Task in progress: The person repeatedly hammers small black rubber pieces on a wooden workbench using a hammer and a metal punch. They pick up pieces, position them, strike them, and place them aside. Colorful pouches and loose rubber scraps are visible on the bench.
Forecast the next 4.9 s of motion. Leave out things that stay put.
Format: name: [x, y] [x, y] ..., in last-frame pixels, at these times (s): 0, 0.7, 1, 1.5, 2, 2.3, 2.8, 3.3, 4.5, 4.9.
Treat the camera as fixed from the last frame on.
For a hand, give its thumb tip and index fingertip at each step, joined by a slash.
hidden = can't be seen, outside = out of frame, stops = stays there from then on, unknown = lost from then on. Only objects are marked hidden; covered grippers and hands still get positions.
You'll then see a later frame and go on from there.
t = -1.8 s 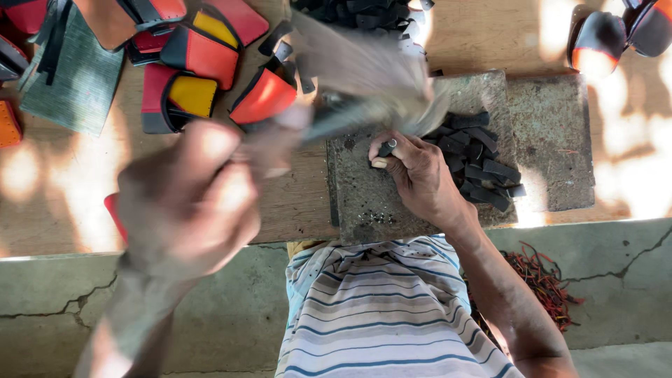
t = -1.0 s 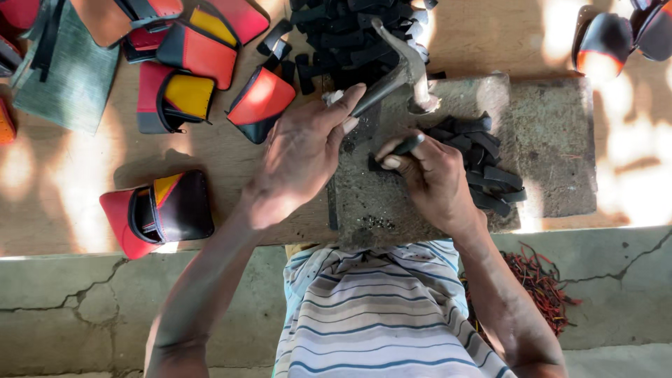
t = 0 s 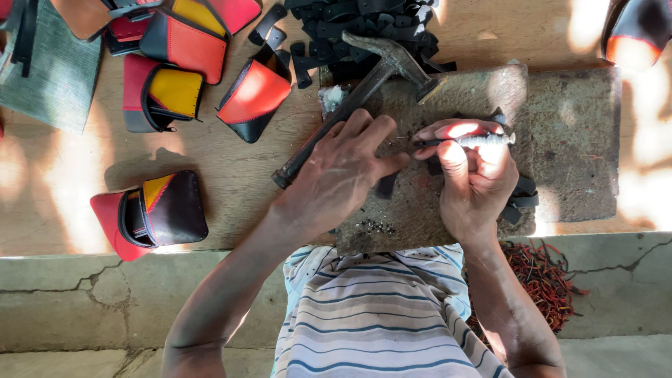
metal claw hammer: [357, 97] [357, 97] [357, 97] [357, 97] [357, 97] [357, 97] [357, 97] [351, 102] [316, 88] [336, 92]
metal hole punch: [462, 141] [414, 158] [408, 153] [404, 156] [402, 154] [400, 157] [404, 154] [399, 159] stops
small black rubber strip: [386, 184] [382, 166] [375, 167] [373, 167] [370, 167] [370, 167] [371, 167] [370, 170] [375, 170] [376, 172]
left hand: [370, 169]/[406, 159] [375, 183]/[372, 158] [367, 183]/[366, 157] [284, 144]/[282, 119] [287, 141]/[286, 121] [291, 139]/[288, 121] [292, 139]/[289, 123] [335, 125]/[315, 111] [282, 138]/[264, 115] [282, 160]/[273, 107]
right hand: [445, 143]/[449, 131] [401, 162]/[404, 149] [392, 160]/[391, 150] [384, 164]/[381, 157] [382, 162]/[382, 156] [385, 162]/[381, 156] [387, 160]/[382, 156] [400, 167]/[379, 160] [397, 164]/[383, 160] [395, 168]/[386, 165]

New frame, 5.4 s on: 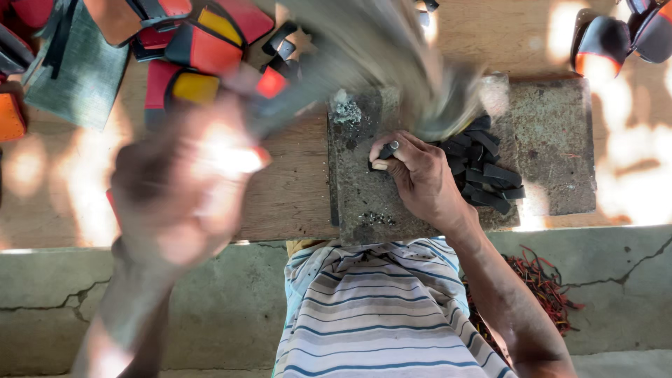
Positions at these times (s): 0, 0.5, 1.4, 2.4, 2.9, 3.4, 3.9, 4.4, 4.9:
metal claw hammer: [310, 84] [343, 104] [360, 108] stops
metal hole punch: [387, 150] [393, 154] [414, 184] [417, 167] [434, 164] [411, 155] [400, 149] [393, 151] [393, 149]
small black rubber strip: [373, 166] [378, 167] [389, 168] hidden hidden hidden hidden hidden hidden
small black rubber strip: hidden hidden hidden [442, 103] [387, 158] [375, 163] [368, 162] stops
left hand: [262, 151]/[265, 106] [285, 127]/[295, 112] [371, 166]/[378, 155] [416, 111]/[421, 107] [379, 178]/[378, 132] [368, 174]/[367, 118] [294, 145]/[291, 109] [295, 146]/[292, 111] [299, 149]/[299, 112]
right hand: [383, 160]/[379, 155] [391, 161]/[387, 156] [397, 190]/[399, 179] [398, 175]/[399, 166] [419, 163]/[419, 157] [395, 160]/[397, 152] [379, 158]/[382, 150] [375, 159]/[377, 152] [386, 157]/[374, 151]

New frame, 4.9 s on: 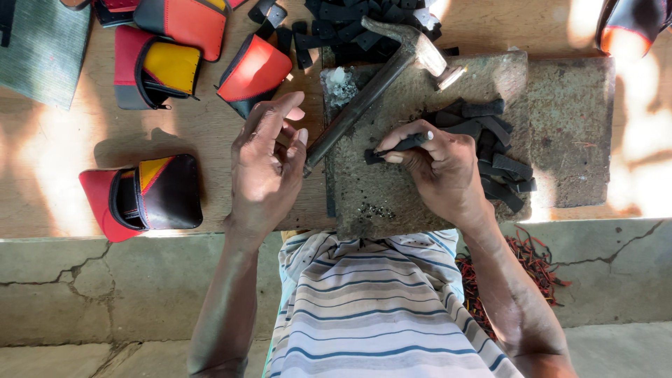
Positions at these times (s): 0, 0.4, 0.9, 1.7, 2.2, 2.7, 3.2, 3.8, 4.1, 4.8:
metal claw hammer: [370, 89] [370, 89] [369, 90] [366, 89] [292, 63] [345, 117] [302, 105] [360, 82] [360, 83] [352, 89]
metal hole punch: [407, 143] [407, 142] [398, 142] [398, 151] [397, 149] [399, 148] [397, 150] [409, 136] [427, 132] [480, 130]
small black rubber strip: [374, 156] [374, 156] [373, 158] [374, 161] [378, 162] [381, 165] [382, 164] [380, 157] [390, 156] [398, 183]
left hand: [300, 137]/[302, 96] [299, 140]/[303, 98] [350, 125]/[327, 99] [353, 111]/[330, 105] [280, 113]/[266, 68] [280, 171]/[299, 142] [250, 181]/[303, 142] [337, 118]/[334, 94] [350, 111]/[347, 81] [379, 165]/[405, 162]
right hand: [398, 150]/[387, 145] [399, 149]/[388, 145] [406, 159]/[383, 147] [403, 155]/[373, 147] [407, 154]/[384, 153] [401, 159]/[388, 147] [397, 159]/[391, 147] [391, 147]/[389, 142] [407, 133]/[405, 130] [458, 127]/[452, 128]

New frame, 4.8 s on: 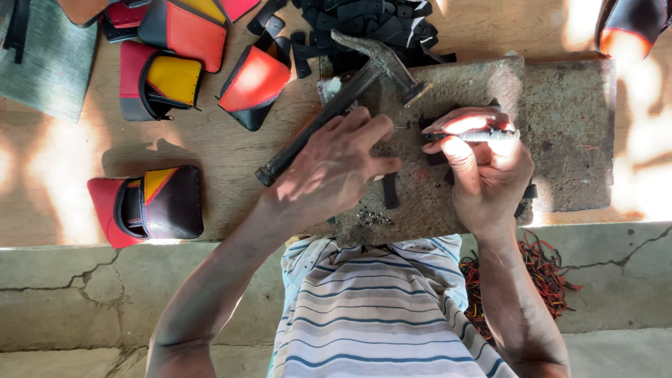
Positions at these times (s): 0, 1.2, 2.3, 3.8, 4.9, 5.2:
metal claw hammer: [344, 99] [344, 99] [343, 94] [321, 71] [349, 102] [349, 102]
metal hole punch: [469, 136] [407, 143] [394, 148] [398, 151] [422, 186] [420, 194]
small black rubber strip: [391, 189] [370, 157] [371, 160] [377, 166] hidden hidden
left hand: [373, 171]/[398, 168] [288, 138]/[284, 106] [324, 126]/[313, 110] [296, 115]/[298, 71] [408, 45]/[402, 35] [427, 141]/[443, 119]
right hand: [447, 134]/[442, 134] [394, 149]/[392, 140] [400, 163]/[382, 146] [400, 164]/[388, 154] [405, 191]/[408, 176] [396, 199]/[406, 181]

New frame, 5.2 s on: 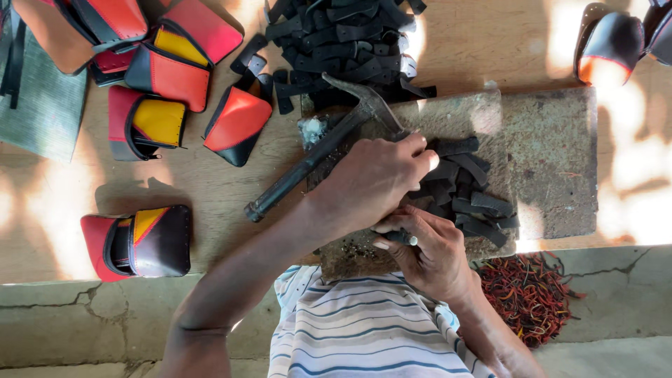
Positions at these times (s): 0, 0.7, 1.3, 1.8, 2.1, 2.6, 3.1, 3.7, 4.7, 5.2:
metal claw hammer: [331, 142] [331, 142] [331, 142] [331, 142] [331, 142] [331, 142] [331, 142] [331, 142] [328, 151] [293, 198]
metal hole punch: [398, 237] [414, 203] [380, 192] [383, 197] [382, 194] [377, 197] [378, 189] [376, 188] [372, 190] [369, 193]
small black rubber strip: hidden [367, 195] [345, 205] stops
left hand: [406, 183]/[420, 163] [357, 210]/[362, 169] [351, 232]/[340, 164] [351, 218]/[340, 159] [326, 212]/[318, 160] [267, 181]/[246, 146] [271, 180]/[250, 142] [265, 179]/[245, 145] [318, 175]/[297, 167] [257, 224]/[257, 191]
right hand: [376, 242]/[384, 225] [403, 205]/[400, 193] [362, 199]/[365, 189] [366, 201]/[367, 193] [364, 198]/[363, 188] [358, 201]/[357, 196] [369, 195]/[358, 193] [373, 197]/[358, 196] [368, 196]/[358, 193] [365, 200]/[355, 195]

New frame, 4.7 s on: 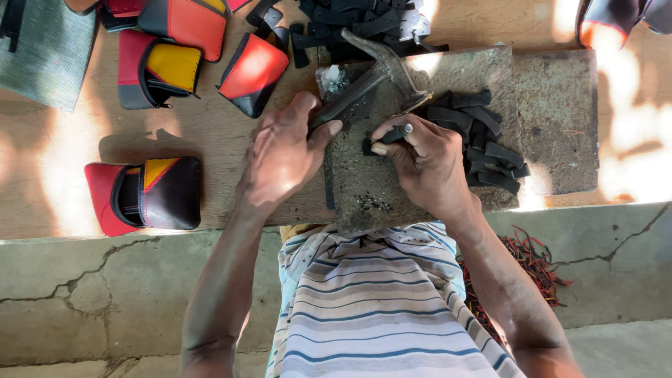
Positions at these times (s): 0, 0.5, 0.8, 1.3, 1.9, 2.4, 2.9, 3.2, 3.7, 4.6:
metal claw hammer: [350, 94] [331, 109] [337, 113] [244, 19] [378, 75] [356, 75] stops
metal hole punch: [394, 134] [391, 139] [389, 138] [389, 144] [403, 141] [417, 129] [451, 126] [468, 130] [434, 136] [410, 132]
small black rubber strip: [369, 147] [370, 150] [374, 155] [375, 161] [378, 152] [384, 151] [386, 155] [386, 158] [392, 144] [376, 146]
left hand: [336, 124]/[314, 115] [285, 152]/[289, 110] [279, 148]/[294, 101] [252, 135]/[293, 74] [350, 113]/[353, 69] [371, 170]/[371, 64] [385, 174]/[388, 107] [364, 157]/[391, 134] [387, 160]/[382, 85] [255, 127]/[245, 84]
right hand: [389, 143]/[380, 137] [385, 147]/[377, 138] [391, 149]/[379, 136] [394, 154]/[386, 144] [402, 153]/[387, 143] [398, 132]/[398, 127] [431, 127]/[430, 118] [449, 129]/[453, 120] [418, 140]/[420, 130] [390, 139]/[395, 129]

